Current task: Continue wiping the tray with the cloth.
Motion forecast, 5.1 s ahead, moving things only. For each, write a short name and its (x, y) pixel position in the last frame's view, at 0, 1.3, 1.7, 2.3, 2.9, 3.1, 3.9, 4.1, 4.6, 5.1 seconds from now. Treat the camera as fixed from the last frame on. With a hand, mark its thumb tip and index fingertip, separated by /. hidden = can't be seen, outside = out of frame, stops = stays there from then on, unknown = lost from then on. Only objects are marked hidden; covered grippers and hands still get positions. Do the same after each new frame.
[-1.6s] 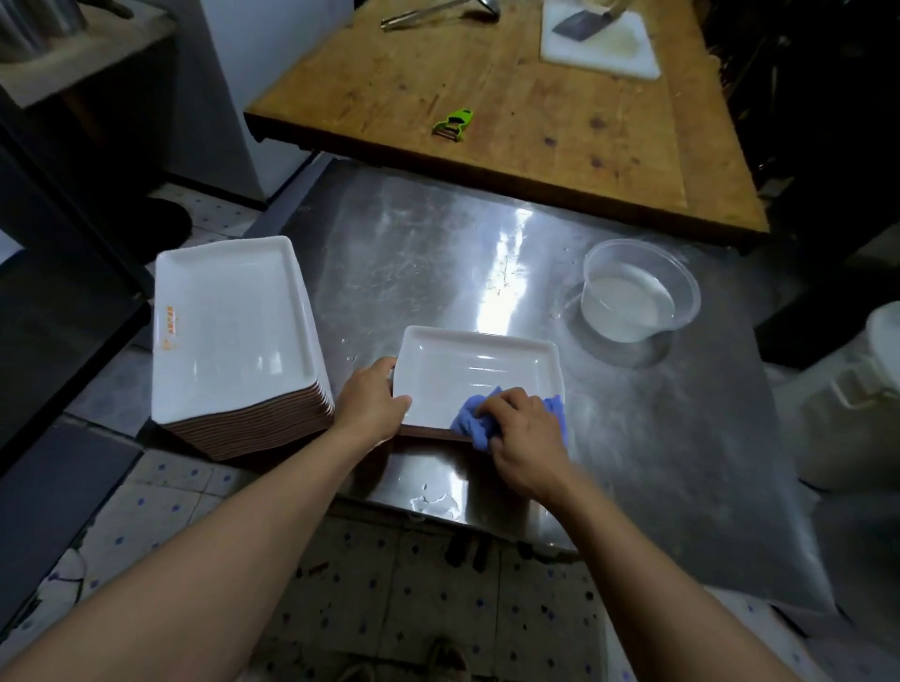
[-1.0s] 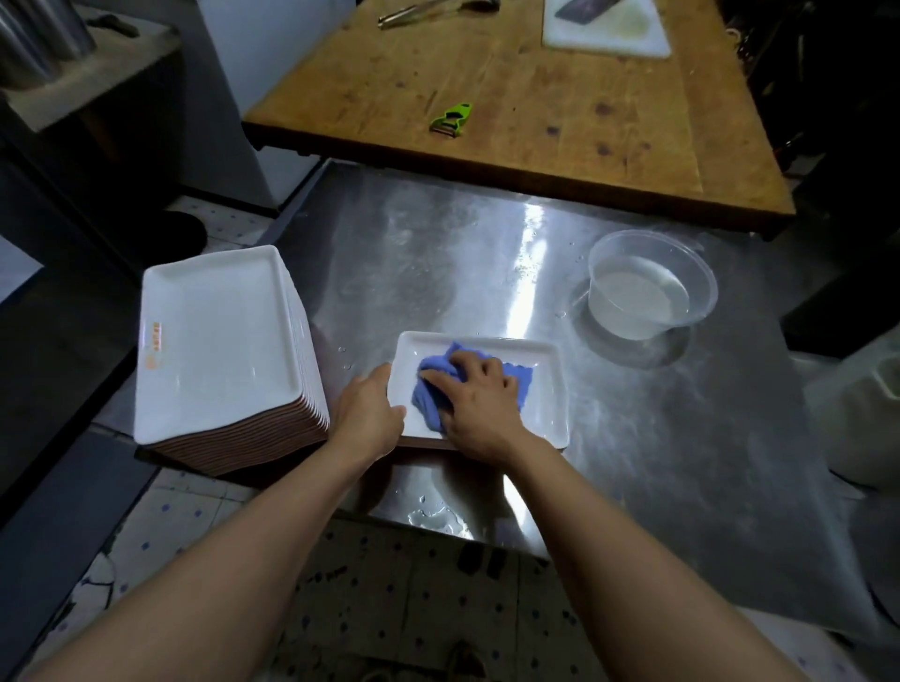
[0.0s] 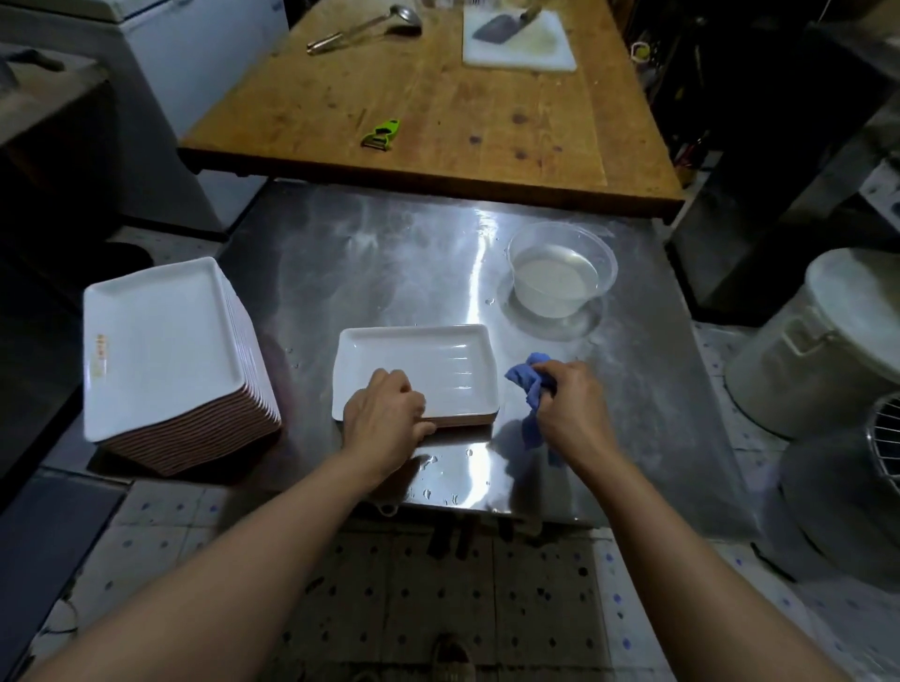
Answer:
blue cloth: (532, 389) (393, 161) (305, 104) (416, 178) (521, 237) (534, 221) (456, 173) (450, 221) (264, 185) (373, 204)
red and white rectangular tray: (415, 373) (378, 299) (360, 306) (346, 191) (401, 206) (364, 237) (347, 206) (348, 190) (363, 229) (274, 272)
left hand: (432, 413)/(421, 402) (297, 249)/(305, 270) (244, 239)/(255, 255) (222, 150)/(229, 164) (253, 119)/(272, 142) outside/(269, 92) (221, 114)/(254, 136) (226, 112)/(255, 143) (182, 134)/(269, 182) (64, 201)/(178, 225)
right hand: (551, 396)/(535, 395) (395, 183)/(396, 113) (278, 126)/(294, 46) (417, 202)/(438, 93) (487, 221)/(496, 159) (515, 218)/(471, 151) (457, 205)/(448, 114) (439, 265)/(438, 165) (213, 226)/(195, 117) (366, 211)/(383, 153)

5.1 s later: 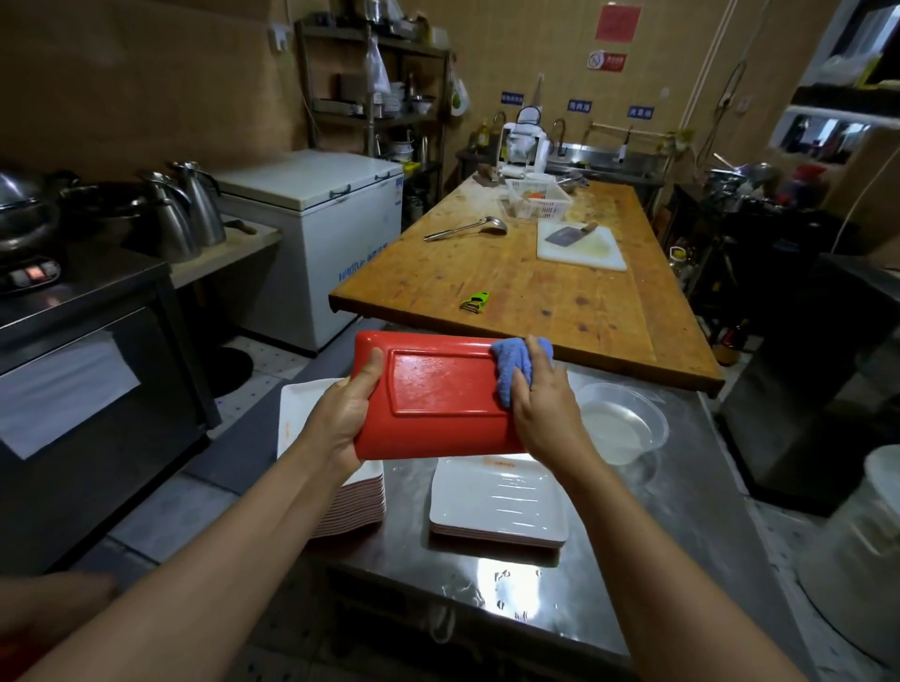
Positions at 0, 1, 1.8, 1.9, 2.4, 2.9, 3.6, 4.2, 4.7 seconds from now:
blue cloth: (515, 364) (464, 431) (467, 447) (465, 447) (480, 460) (532, 475) (527, 471) (452, 460) (456, 503)
red and white rectangular tray: (443, 395) (324, 424) stops
red and white rectangular tray: (499, 496) (499, 496) (499, 496) (499, 496) (499, 496) (494, 453) (516, 453) (492, 454) (493, 458)
left hand: (385, 350)/(409, 363) (322, 486)/(318, 472) (305, 526)/(317, 505) (325, 536)/(319, 502) (375, 478)/(340, 449) (445, 492)/(433, 461) (429, 502)/(435, 486) (434, 505)/(433, 489) (448, 522)/(445, 494)
right hand: (513, 368)/(522, 336) (464, 415)/(459, 409) (468, 430)/(464, 425) (466, 431)/(462, 425) (481, 444)/(477, 438) (538, 483)/(532, 470) (519, 478)/(522, 467) (452, 472)/(447, 466) (455, 523)/(441, 512)

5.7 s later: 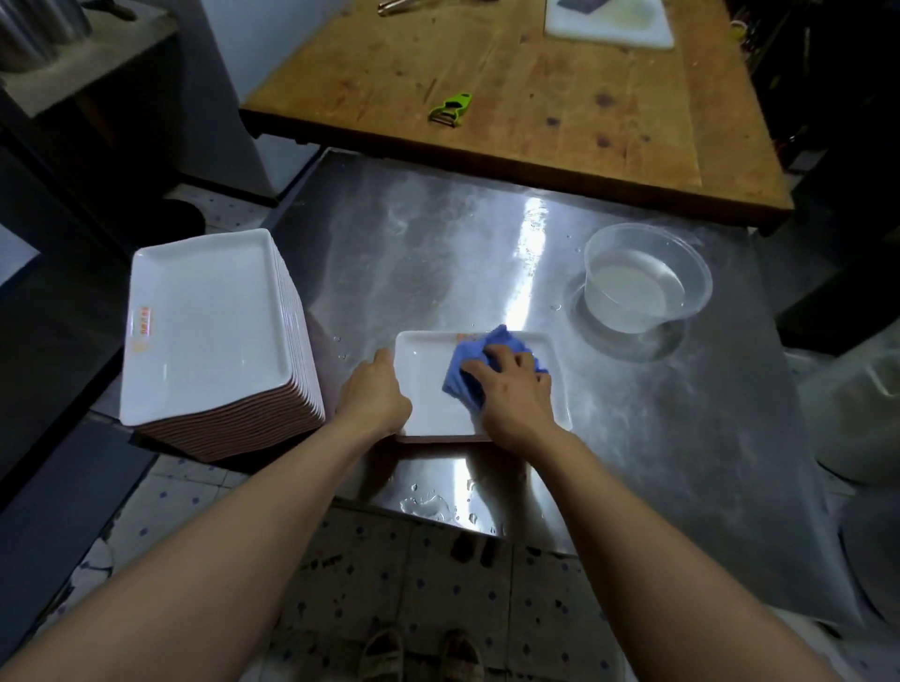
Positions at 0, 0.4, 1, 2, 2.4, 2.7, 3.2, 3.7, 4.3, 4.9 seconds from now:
blue cloth: (485, 363) (532, 411) (601, 420) (648, 306) (580, 42) outside (679, 28) (688, 249) (758, 264) (766, 98)
red and white rectangular tray: (478, 384) (477, 385) (481, 385) (514, 331) (489, 289) (500, 320) (549, 244) (554, 67) (577, 125) (552, 101)
left hand: (389, 398)/(389, 366) (392, 399)/(385, 365) (488, 425)/(478, 412) (465, 294)/(462, 309) (408, 210)/(429, 233) (398, 193)/(421, 222) (397, 174)/(437, 200) (408, 62)/(421, 78) outside outside
right hand: (480, 394)/(466, 365) (546, 418)/(534, 402) (619, 424)/(602, 417) (669, 314)/(644, 283) (565, 61)/(585, 55) (503, 36)/outside (706, 23)/outside (660, 230)/(748, 151) (741, 253)/(757, 171) (757, 115)/(749, 42)

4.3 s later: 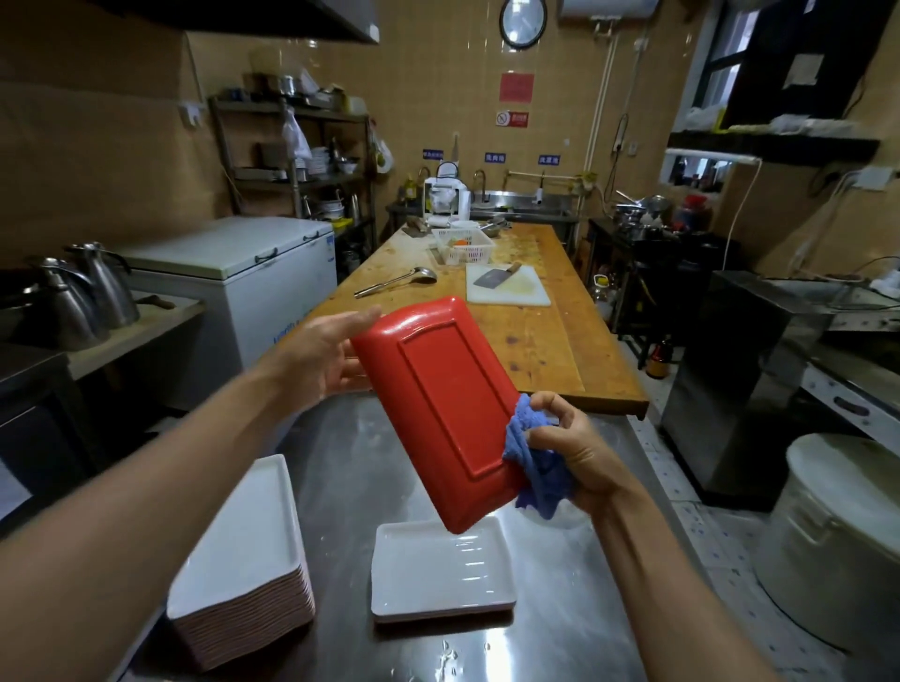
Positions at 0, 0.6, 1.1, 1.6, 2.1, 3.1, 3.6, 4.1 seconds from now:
blue cloth: (536, 450) (521, 388) (504, 406) (431, 379) (458, 430) (378, 487) (390, 512) (409, 525)
red and white rectangular tray: (447, 411) (439, 400) (453, 383) (425, 411) (381, 423) (226, 499) (232, 539) (236, 523)
left hand: (387, 311)/(401, 329) (394, 358)/(403, 358) (410, 352)/(416, 358) (366, 373)/(382, 384) (313, 390)/(334, 396) (232, 537)/(220, 528) (209, 624)/(220, 609) (260, 592)/(240, 561)
right hand: (526, 446)/(526, 414) (517, 395)/(511, 370) (466, 440)/(465, 399) (409, 382)/(403, 346) (446, 454)/(461, 413) (380, 478)/(375, 448) (388, 497)/(387, 471) (408, 514)/(406, 486)

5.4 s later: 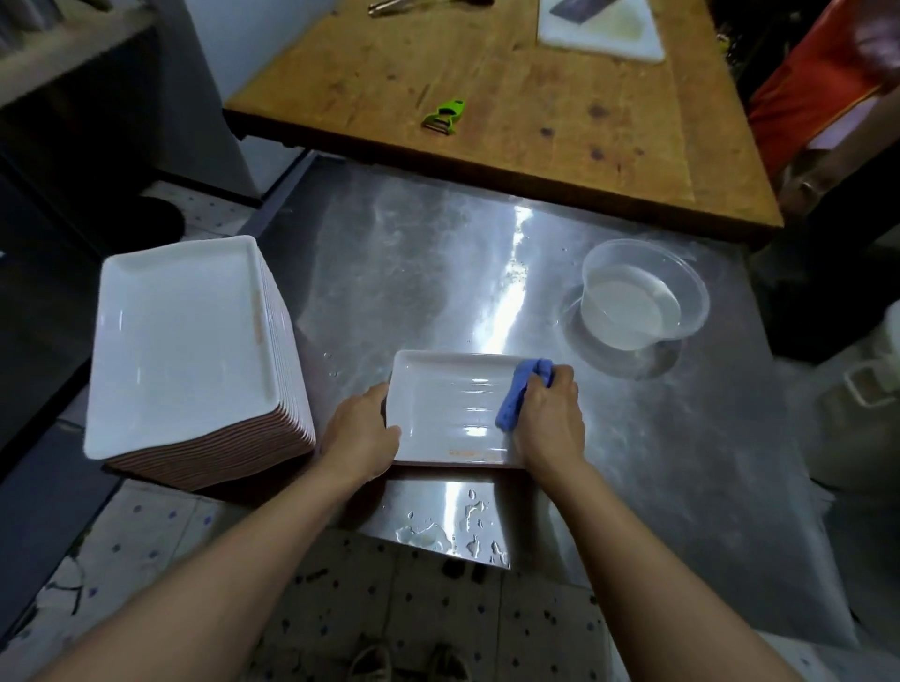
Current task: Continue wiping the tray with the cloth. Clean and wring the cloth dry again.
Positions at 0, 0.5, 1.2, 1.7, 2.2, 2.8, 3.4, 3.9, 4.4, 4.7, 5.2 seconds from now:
blue cloth: (523, 391) (436, 374) (442, 431) (438, 434) (514, 443) (470, 395) (536, 446) (605, 462) (624, 459) (627, 408) (637, 358)
red and white rectangular tray: (468, 409) (482, 410) (481, 403) (480, 404) (479, 408) (481, 411) (475, 409) (482, 411) (491, 420) stops
left hand: (390, 423)/(395, 388) (394, 424)/(397, 388) (389, 428)/(401, 388) (376, 418)/(408, 390) (396, 421)/(402, 394) (392, 415)/(403, 385) (392, 430)/(400, 392) (502, 452)/(486, 424) (526, 446)/(510, 424) (564, 398)/(565, 439) (632, 344)/(641, 346)
right hand: (539, 375)/(534, 374) (438, 381)/(431, 364) (457, 443)/(434, 428) (412, 462)/(402, 437) (496, 460)/(486, 439) (447, 411)/(442, 382) (549, 454)/(536, 447) (636, 467)/(613, 449) (642, 452)/(635, 437) (639, 394)/(662, 373) (649, 388)/(652, 356)

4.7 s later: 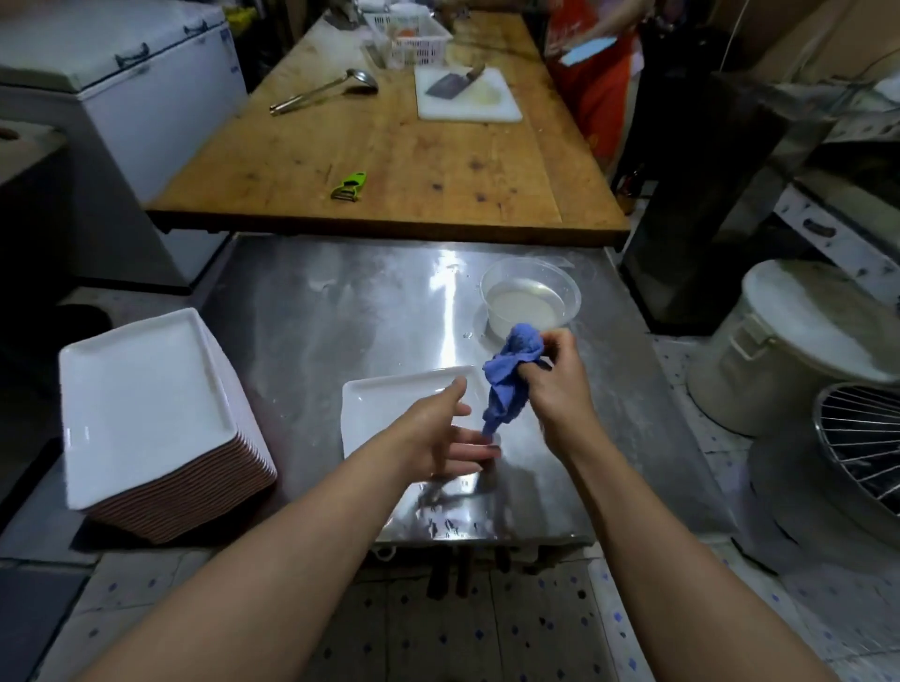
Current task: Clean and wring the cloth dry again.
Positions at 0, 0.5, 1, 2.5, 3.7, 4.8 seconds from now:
blue cloth: (510, 373) (503, 333) (546, 274) (528, 282) (533, 274) (537, 276)
left hand: (467, 378)/(479, 413) (500, 325)/(507, 325) (546, 267)/(546, 270) (518, 283)/(514, 278) (525, 272)/(518, 271) (520, 267)/(520, 266)
right hand: (518, 362)/(525, 341) (513, 351)/(505, 326) (552, 275)/(559, 262) (527, 271)/(533, 278) (532, 262)/(538, 269) (536, 262)/(531, 271)

